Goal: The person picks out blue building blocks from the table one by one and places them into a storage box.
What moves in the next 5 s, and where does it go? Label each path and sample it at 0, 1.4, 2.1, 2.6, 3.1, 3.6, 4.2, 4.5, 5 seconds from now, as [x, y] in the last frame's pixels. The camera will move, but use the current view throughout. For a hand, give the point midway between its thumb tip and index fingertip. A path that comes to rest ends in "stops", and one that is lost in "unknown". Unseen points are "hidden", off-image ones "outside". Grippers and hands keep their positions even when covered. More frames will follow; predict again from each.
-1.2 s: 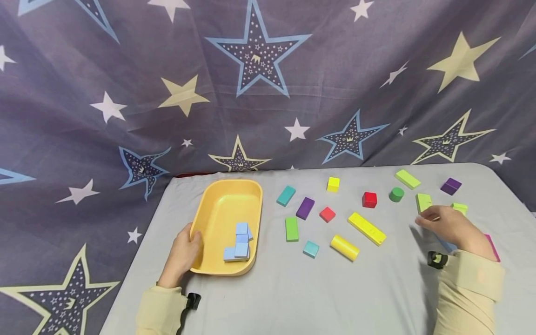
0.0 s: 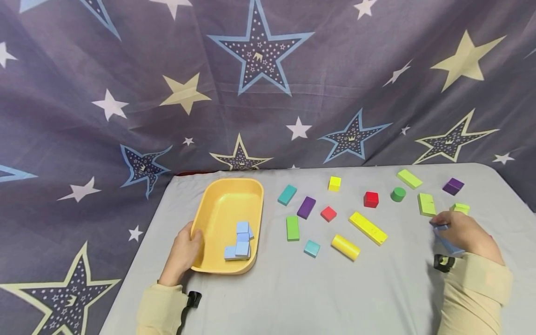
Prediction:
light blue triangular block: [446, 240] [431, 229] [416, 221] [408, 217] [404, 216] [399, 214] [391, 211] [385, 210] [380, 209]
right hand: [426, 226] [418, 217] [402, 212] [394, 208] [390, 206] [385, 205] [375, 203] [371, 202] [367, 201]

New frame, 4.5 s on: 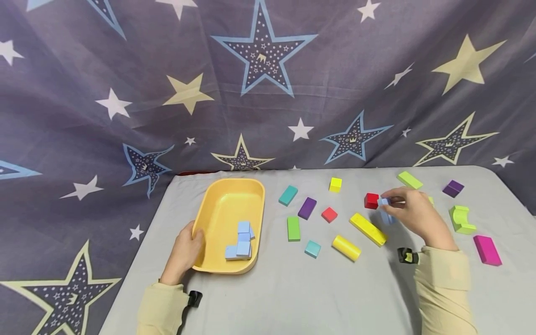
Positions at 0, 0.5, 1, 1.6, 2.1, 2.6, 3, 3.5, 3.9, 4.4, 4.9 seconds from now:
light blue triangular block: [386, 211] [381, 210] [378, 209] [370, 209] [366, 208] [358, 209] [349, 209] [339, 209] [333, 208] [327, 207] [321, 205]
right hand: [372, 203] [368, 202] [366, 201] [358, 200] [353, 200] [347, 201] [337, 200] [328, 201] [322, 201] [314, 199] [308, 198]

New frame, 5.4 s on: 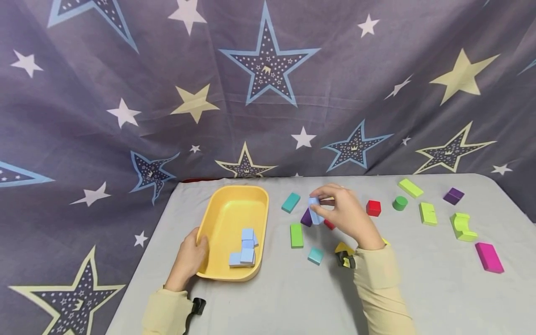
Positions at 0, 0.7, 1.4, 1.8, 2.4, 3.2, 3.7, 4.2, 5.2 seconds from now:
light blue triangular block: [316, 210] [305, 212] [289, 217] [284, 220] [274, 223] [264, 230] [259, 235] [256, 237] [245, 249]
right hand: [304, 203] [293, 205] [277, 211] [272, 212] [261, 216] [251, 223] [245, 228] [243, 229] [232, 243]

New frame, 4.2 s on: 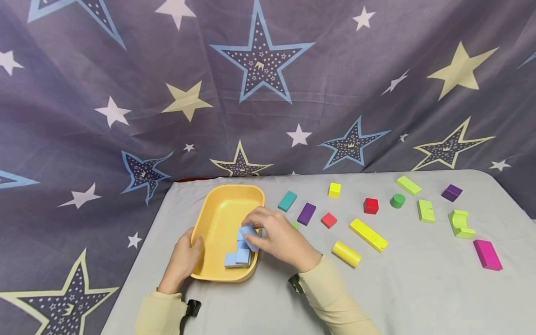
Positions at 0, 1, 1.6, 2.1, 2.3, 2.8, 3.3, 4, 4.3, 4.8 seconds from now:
light blue triangular block: [250, 238] [239, 250] [237, 254] [235, 255] [236, 254] [236, 253] [235, 254] [242, 254] stops
left hand: [195, 231] [195, 230] [195, 230] [195, 230] [195, 230] [195, 231] [196, 230] [197, 217] [212, 213] [239, 207]
right hand: [237, 230] [226, 244] [225, 248] [224, 249] [225, 249] [225, 248] [225, 248] [237, 240] [248, 239] [264, 237]

